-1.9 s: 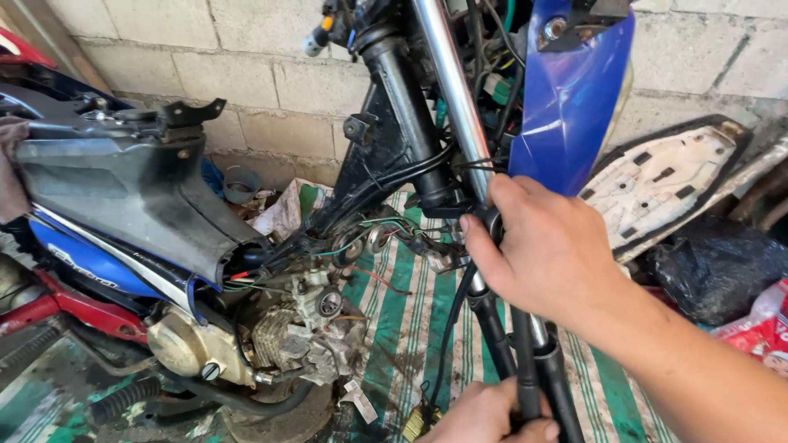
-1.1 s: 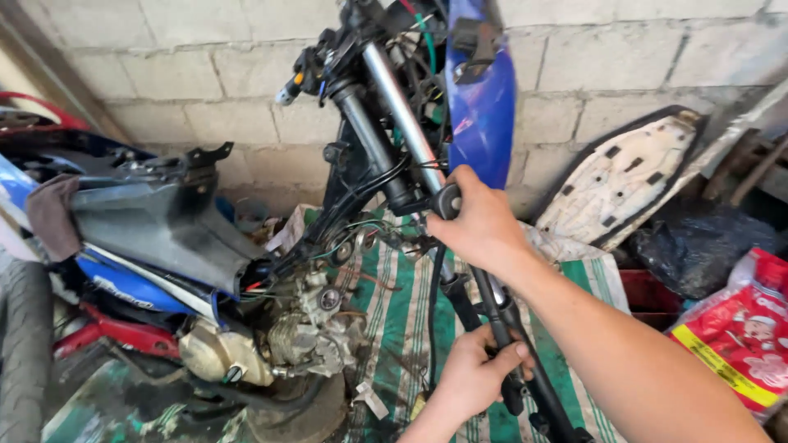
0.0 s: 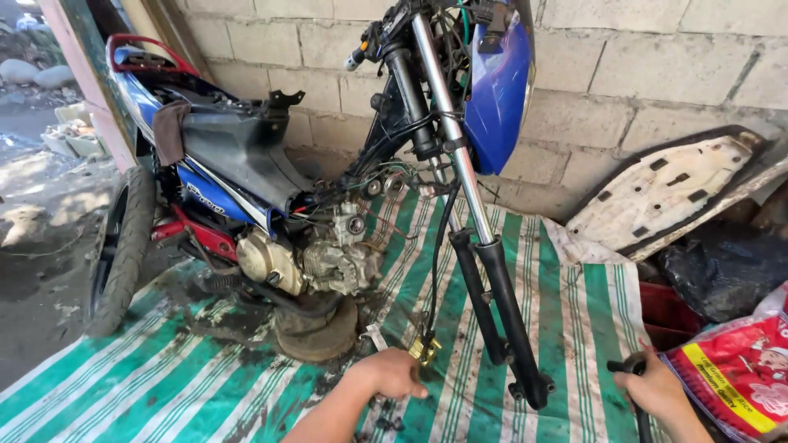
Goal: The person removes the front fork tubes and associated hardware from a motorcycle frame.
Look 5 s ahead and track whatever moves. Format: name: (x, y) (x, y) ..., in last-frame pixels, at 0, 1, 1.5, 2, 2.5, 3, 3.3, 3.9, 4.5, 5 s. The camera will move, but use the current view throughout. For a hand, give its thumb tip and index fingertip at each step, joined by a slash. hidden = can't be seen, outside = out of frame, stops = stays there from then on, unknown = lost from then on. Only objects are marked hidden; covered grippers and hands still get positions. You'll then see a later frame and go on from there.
black ratchet wrench: (640, 404) outside outside outside outside stops
long steel axle bolt: hidden outside outside outside outside outside outside outside (621, 430) (605, 417)
black socket with extension: hidden (420, 421) outside outside outside outside outside (389, 413) (398, 400) (370, 397)
left hand: (423, 394)/(407, 392) (428, 442)/(416, 434) outside outside outside outside outside (404, 430)/(395, 419) (416, 414)/(402, 410) (385, 407)/(374, 412)
right hand: (621, 377)/(628, 371) outside/(583, 434) outside outside outside outside outside outside outside outside

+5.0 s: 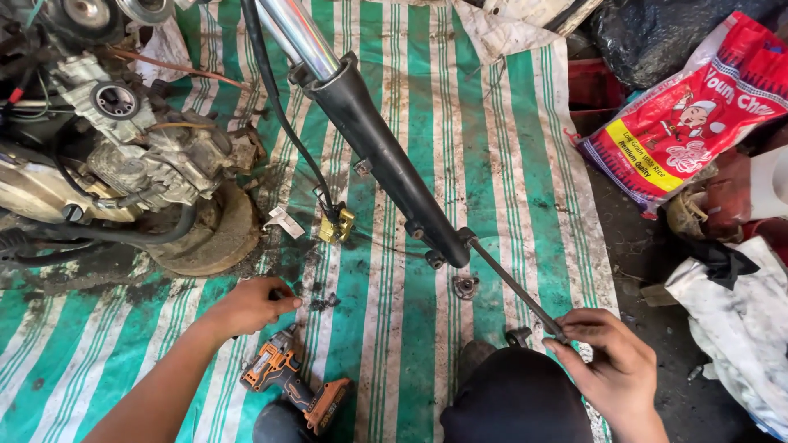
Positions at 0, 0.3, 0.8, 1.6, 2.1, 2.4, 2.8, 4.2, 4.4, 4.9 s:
long steel axle bolt: (518, 289) (512, 286) (491, 264) (457, 222) (459, 221) (456, 223) (454, 226) (446, 229) stops
black socket with extension: (276, 295) (289, 298) (278, 299) (215, 353) hidden hidden hidden hidden hidden hidden
left hand: (294, 302)/(288, 307) (308, 307)/(301, 307) (301, 306)/(295, 309) (272, 327)/(263, 341) (423, 285)/(400, 261) (441, 268)/(428, 276) (440, 269)/(426, 275) (438, 277)/(415, 290) (436, 277)/(422, 280) (434, 277)/(408, 295)
right hand: (547, 346)/(573, 340) (542, 332)/(564, 327) (509, 291)/(529, 295) (469, 281)/(487, 279) (467, 287)/(481, 276) (468, 283)/(484, 272) (464, 279)/(478, 270) (465, 272)/(474, 281) (463, 285)/(476, 279) (468, 269)/(466, 297)

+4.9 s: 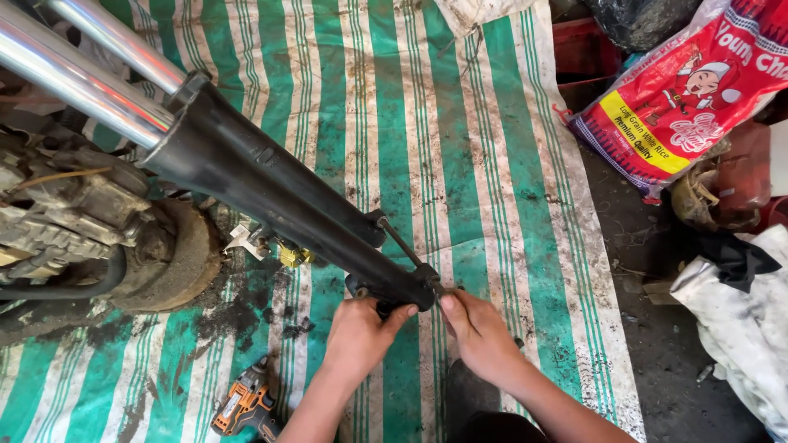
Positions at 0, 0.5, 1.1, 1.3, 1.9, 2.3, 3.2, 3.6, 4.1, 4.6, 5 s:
long steel axle bolt: (412, 258) (412, 257) (411, 265) (410, 267) (408, 286) (398, 305) (405, 287) stops
black socket with extension: hidden hidden (375, 319) (375, 319) (345, 332) (345, 336) (342, 345) (346, 387) (344, 390) (345, 376) (346, 381)
black and chrome fork leg with caliper mounts: (261, 203) (261, 203) (248, 206) (235, 208) (216, 245) (207, 259) (247, 223) (244, 222) (241, 213) stops
scuffed black and chrome fork leg: (276, 161) (276, 161) (276, 161) (261, 161) (270, 136) (287, 147) (328, 138) (338, 136) (335, 131) (333, 134) (333, 137)
left hand: (409, 308)/(382, 332) (410, 305)/(388, 318) (400, 317)/(386, 330) (399, 318)/(380, 340) (370, 344)/(375, 330) (344, 343)/(349, 333) (362, 355)/(349, 346) (352, 326)/(362, 349) (349, 321)/(366, 340) (353, 323)/(367, 335) (353, 322)/(372, 348)
right hand: (447, 296)/(449, 327) (450, 305)/(450, 323) (444, 264)/(432, 228) (383, 260)/(380, 215) (386, 246)/(392, 221) (405, 251)/(422, 225) (433, 252)/(436, 235) (441, 251)/(439, 232) (432, 245)/(437, 236) (433, 245)/(438, 238) (438, 249)/(437, 235)

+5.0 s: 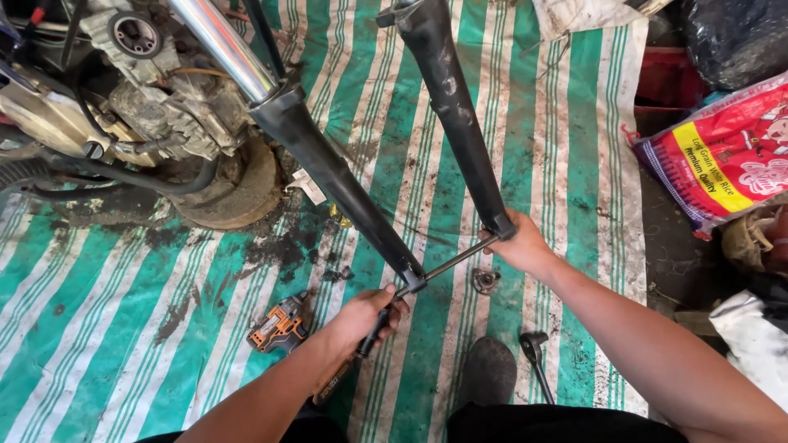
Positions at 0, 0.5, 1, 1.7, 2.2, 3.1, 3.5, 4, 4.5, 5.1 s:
black socket with extension: (373, 335) (382, 337) (385, 340) (387, 337) (384, 332) (396, 343) (387, 332) stops

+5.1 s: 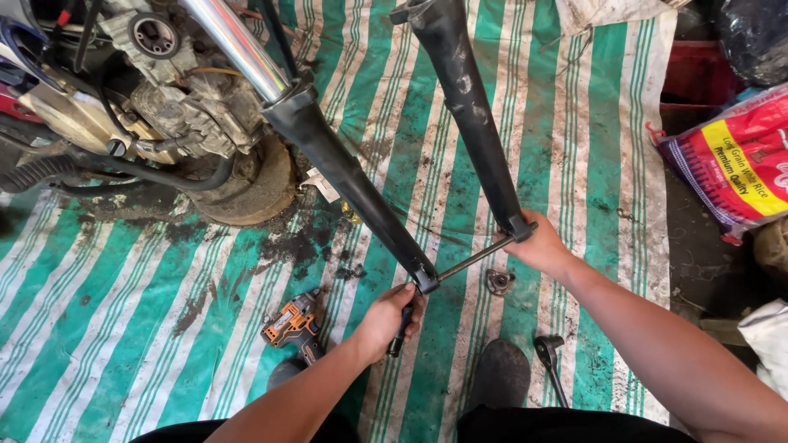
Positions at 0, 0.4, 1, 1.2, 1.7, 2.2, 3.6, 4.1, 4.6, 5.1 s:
long steel axle bolt: (469, 262) (465, 260) (471, 258) (469, 259) (467, 257) (472, 261) (467, 263) (463, 263) (454, 271) (445, 273)
black socket with extension: (400, 332) (398, 330) (403, 331) (403, 330) (403, 329) (405, 333) (396, 338) (394, 335) (370, 337) (366, 337)
black and chrome fork leg with caliper mounts: (335, 162) (333, 160) (340, 156) (336, 159) (333, 158) (340, 159) (333, 158) (324, 160) (292, 175) (270, 181)
left hand: (410, 283)/(418, 302) (405, 282)/(415, 302) (412, 279)/(419, 300) (412, 281)/(422, 301) (407, 280)/(418, 297) (413, 282)/(425, 301) (412, 287)/(415, 304) (402, 286)/(410, 305) (390, 299)/(393, 318) (380, 296)/(385, 316)
right hand: (493, 238)/(499, 233) (483, 246)/(486, 237) (494, 285)/(496, 279) (512, 277)/(513, 272) (511, 283)/(512, 279) (512, 281)/(512, 278) (509, 286)/(512, 284) (507, 285)/(512, 283) (502, 280)/(502, 275) (495, 277)/(504, 276)

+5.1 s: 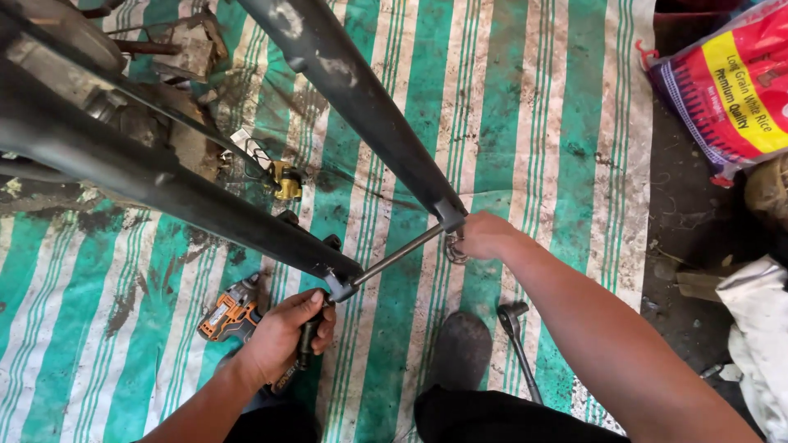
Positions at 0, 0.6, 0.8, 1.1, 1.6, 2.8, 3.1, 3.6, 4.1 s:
long steel axle bolt: (395, 257) (393, 259) (407, 250) (408, 249) (413, 242) (425, 239) (425, 241) (426, 244) (426, 247)
black socket with extension: (307, 343) (311, 331) (323, 338) (341, 349) hidden (350, 322) (348, 328) (343, 330) (338, 333)
black and chrome fork leg with caliper mounts: (142, 175) (132, 169) (146, 159) (198, 140) (260, 110) (246, 112) (244, 123) (241, 129) (242, 123)
scuffed black and chrome fork leg: (345, 80) (345, 80) (345, 80) (345, 80) (345, 80) outside (406, 1) (397, 2) (410, 6)
left hand: (320, 294)/(327, 315) (317, 297)/(329, 321) (340, 303)/(349, 303) (332, 284)/(348, 316) (341, 290)/(355, 294) (347, 282)/(359, 312) (351, 285)/(360, 316) (361, 294)/(367, 325) (346, 288)/(357, 314)
right hand: (460, 246)/(471, 243) (453, 247)/(466, 244) (470, 241)/(482, 239) (570, 191)/(584, 188) (591, 186)/(593, 173) (512, 222)/(503, 160) (507, 250)/(510, 207) (492, 216)/(492, 157) (482, 223)/(481, 177)

